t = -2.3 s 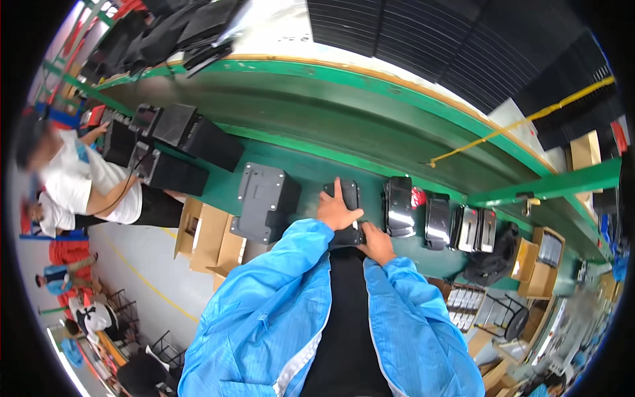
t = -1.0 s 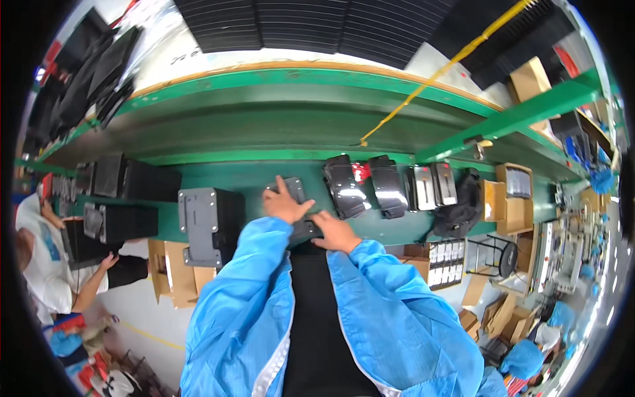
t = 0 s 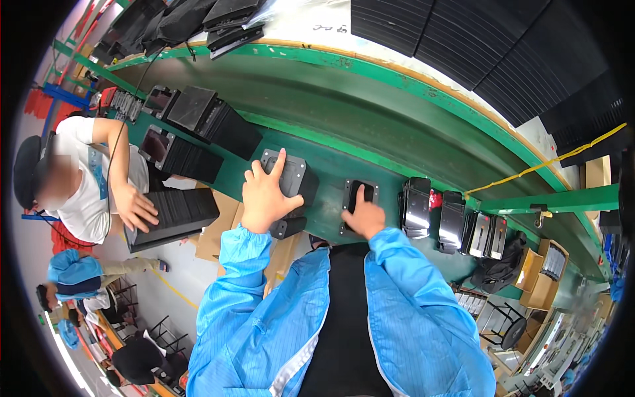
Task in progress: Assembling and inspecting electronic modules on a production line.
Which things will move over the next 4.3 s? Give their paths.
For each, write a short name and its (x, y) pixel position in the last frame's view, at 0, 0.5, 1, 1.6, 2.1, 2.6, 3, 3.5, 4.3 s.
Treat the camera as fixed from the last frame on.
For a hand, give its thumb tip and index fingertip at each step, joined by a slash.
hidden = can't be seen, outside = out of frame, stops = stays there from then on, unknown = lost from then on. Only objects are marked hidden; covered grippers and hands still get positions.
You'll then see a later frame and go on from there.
gray plastic tray: (281, 191) (270, 192) (269, 196) hidden hidden hidden hidden hidden hidden
gray plastic tray: (359, 208) (359, 208) (357, 210) (298, 199) (279, 190) (269, 191) (269, 191) (269, 191) hidden
gray plastic tray: hidden hidden hidden (356, 208) (356, 208) (354, 208) (355, 209) (304, 203) (270, 186)
black phone screen: (360, 204) (452, 216) (451, 222) (451, 222) (451, 222) hidden hidden hidden hidden
black phone screen: hidden hidden hidden (360, 206) (355, 205) (446, 212) (440, 219) hidden hidden
black phone screen: hidden hidden hidden hidden hidden hidden hidden (356, 206) (451, 219)
left hand: (294, 199)/(282, 152) (292, 199)/(283, 150) (374, 212)/(351, 177) (319, 220)/(305, 158) (298, 202)/(287, 154) (351, 211)/(343, 180) (373, 211)/(352, 176) (327, 221)/(312, 160) (301, 193)/(294, 151)
right hand: (345, 216)/(364, 186) (440, 227)/(457, 214) (364, 244)/(369, 226) (351, 227)/(366, 202) (343, 216)/(363, 184) (432, 223)/(450, 209) (360, 243)/(365, 226) (346, 229)/(364, 202) (432, 216)/(457, 203)

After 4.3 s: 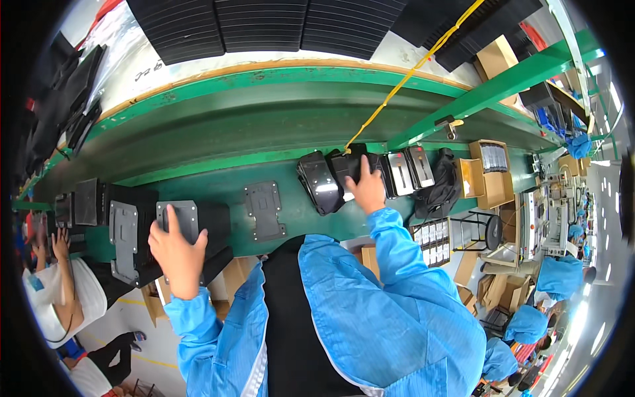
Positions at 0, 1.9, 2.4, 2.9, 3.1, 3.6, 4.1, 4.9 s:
pile of black phone screens: (355, 174) (355, 174) (355, 174) (370, 174) (370, 174) (363, 172) (373, 181) (373, 181)
small bunch of black phone screens: hidden hidden hidden (343, 169) (343, 169) (336, 173) (336, 176) (364, 172)
gray plastic tray: (264, 210) (176, 241) stops
black phone screen: hidden (293, 182) (352, 178) hidden hidden hidden hidden hidden
left hand: (205, 230)/(178, 196) (207, 236)/(182, 204) (301, 199)/(286, 192) (316, 185)/(302, 187) stops
right hand: (345, 180)/(364, 156) (291, 206)/(300, 174) (349, 188)/(364, 165) (364, 178)/(381, 164) (350, 175)/(365, 160) (331, 168)/(345, 148) (325, 174)/(342, 159) (360, 166)/(360, 159)

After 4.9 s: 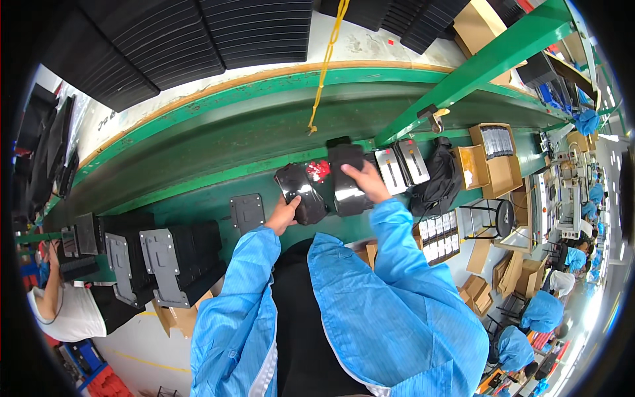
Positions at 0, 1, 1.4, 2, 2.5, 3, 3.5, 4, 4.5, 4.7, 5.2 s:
pile of black phone screens: (300, 194) (305, 180) (305, 180) (305, 180) (305, 180) (305, 180) (305, 180) (303, 192) (308, 200) (328, 203) (343, 188)
pile of black phone screens: (354, 191) (354, 191) (354, 182) (359, 182) (362, 177) (365, 176) (366, 174) (371, 178) stops
small bunch of black phone screens: (347, 174) (317, 234) (401, 225) (395, 216) (362, 175) (367, 172) (366, 172) hidden hidden hidden hidden
left hand: (299, 196)/(290, 191) (299, 186)/(308, 187) (343, 181)/(328, 170) (356, 178)/(351, 177) (347, 175)/(334, 180) (363, 175)/(346, 178) (369, 177)/(351, 175) (286, 186)/(275, 180) (301, 201)/(302, 203) (322, 202)/(315, 202) (342, 180)/(323, 180)
right hand: (343, 168)/(344, 159) (315, 225)/(310, 214) (411, 219)/(396, 215) (401, 204)/(396, 200) (360, 178)/(374, 165) (366, 177)/(379, 158) (365, 177)/(378, 158) (333, 209)/(335, 193) (315, 216)/(322, 204) (333, 219)/(338, 208) (358, 216)/(343, 219)

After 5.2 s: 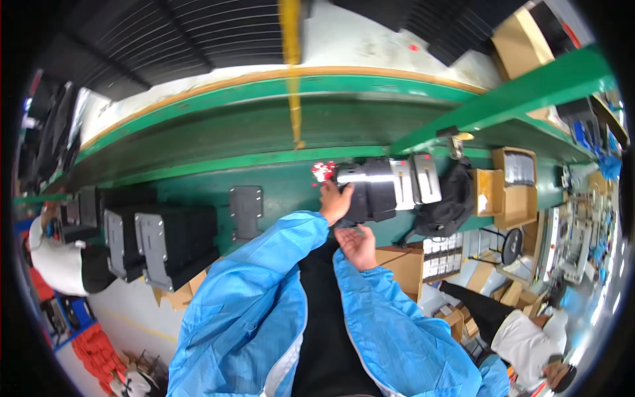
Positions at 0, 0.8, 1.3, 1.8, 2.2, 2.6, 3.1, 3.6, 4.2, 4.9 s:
stack of gray plastic trays: (173, 248) (173, 248) (173, 248) (169, 242) (196, 244) (178, 196) (152, 182) stops
stack of gray plastic trays: (123, 242) (123, 242) (123, 242) (123, 242) (123, 242) (123, 242) (123, 242) (124, 242) (203, 253) (212, 161)
gray plastic tray: (246, 212) (247, 225) (136, 264) (162, 245) (188, 249) (170, 197) (141, 181) stops
left hand: (350, 185)/(331, 180) (267, 228)/(252, 201) (176, 249)/(147, 227) (167, 261)/(166, 247) (239, 260)/(200, 242) (236, 210)/(190, 204) (211, 232)/(196, 225) (166, 240)/(153, 235) (229, 254)/(206, 224) (231, 181)/(200, 153)
right hand: (360, 224)/(345, 224) (311, 216)/(303, 217) (271, 222)/(267, 221) (220, 260)/(220, 237) (259, 240)/(251, 225) (248, 197)/(239, 182) (235, 177)/(230, 166) (170, 223)/(157, 184) (264, 250)/(257, 224) (281, 172)/(281, 157)

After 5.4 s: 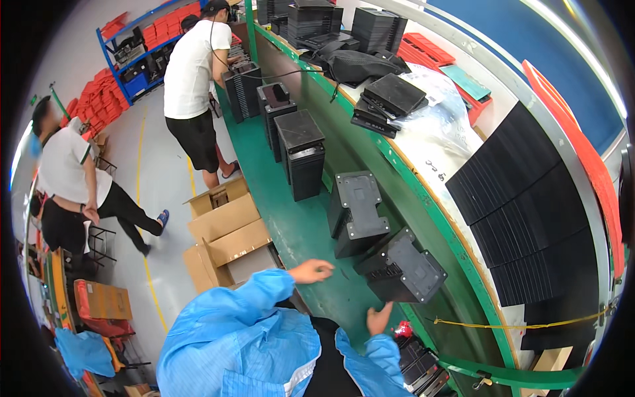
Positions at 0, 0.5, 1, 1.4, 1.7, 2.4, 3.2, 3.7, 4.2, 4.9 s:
stack of trays loaded with phone screens: (277, 112) (277, 112) (274, 106) (265, 107) (263, 108) (260, 123) (288, 229) (320, 304) (335, 292) (340, 297)
gray plastic tray: hidden hidden hidden (259, 110) (257, 110) (248, 121) (270, 224) (317, 304) (332, 291) (294, 250)
black phone screen: (275, 95) (275, 95) (272, 94) (264, 94) (263, 95) (258, 110) (286, 224) (326, 299) (340, 292) (346, 296)
left hand: (328, 274)/(333, 269) (264, 195)/(263, 185) (279, 144)/(269, 131) (257, 144)/(253, 134) (265, 150)/(251, 133) (269, 158)/(234, 149) (299, 266)/(264, 252) (321, 321)/(322, 301) (298, 312)/(315, 293) (301, 313)/(314, 299)
right hand: (372, 307)/(390, 297) (335, 315)/(373, 304) (329, 319)/(375, 310) (329, 324)/(374, 313) (328, 323)/(375, 312) (327, 320)/(374, 310) (330, 313)/(365, 298) (305, 327)/(316, 309) (314, 323)/(326, 308) (320, 293)/(364, 290)

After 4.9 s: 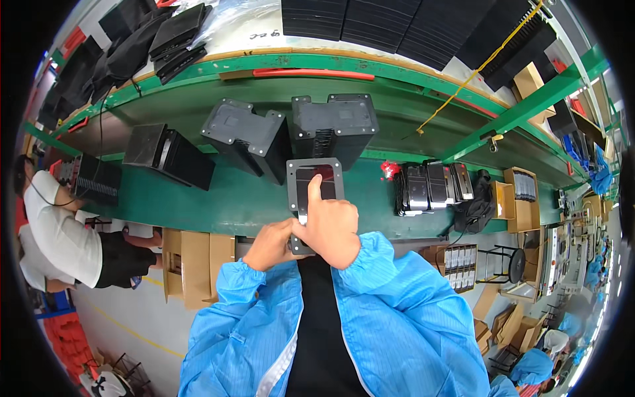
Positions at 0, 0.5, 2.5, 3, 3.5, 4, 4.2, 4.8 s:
gray plastic tray: hidden hidden (316, 203) (316, 203) (313, 205) (315, 198) (256, 213) (254, 217)
black phone screen: (316, 198) (377, 198) (365, 201) (365, 201) hidden hidden hidden hidden
black phone screen: hidden hidden (311, 199) (377, 186) (371, 194) stops
left hand: (310, 252)/(303, 231) (297, 196)/(277, 172) (286, 186)/(279, 166) (293, 191)/(287, 169) (293, 191)/(282, 168) (327, 193)/(296, 150) (269, 208)/(259, 175) (276, 201)/(264, 181)
right hand: (299, 222)/(324, 179) (375, 203)/(386, 190) (301, 221)/(323, 176) (366, 197)/(373, 170) (348, 233)/(351, 207) (336, 252)/(344, 224) (333, 244)/(342, 210) (318, 213)/(338, 172)

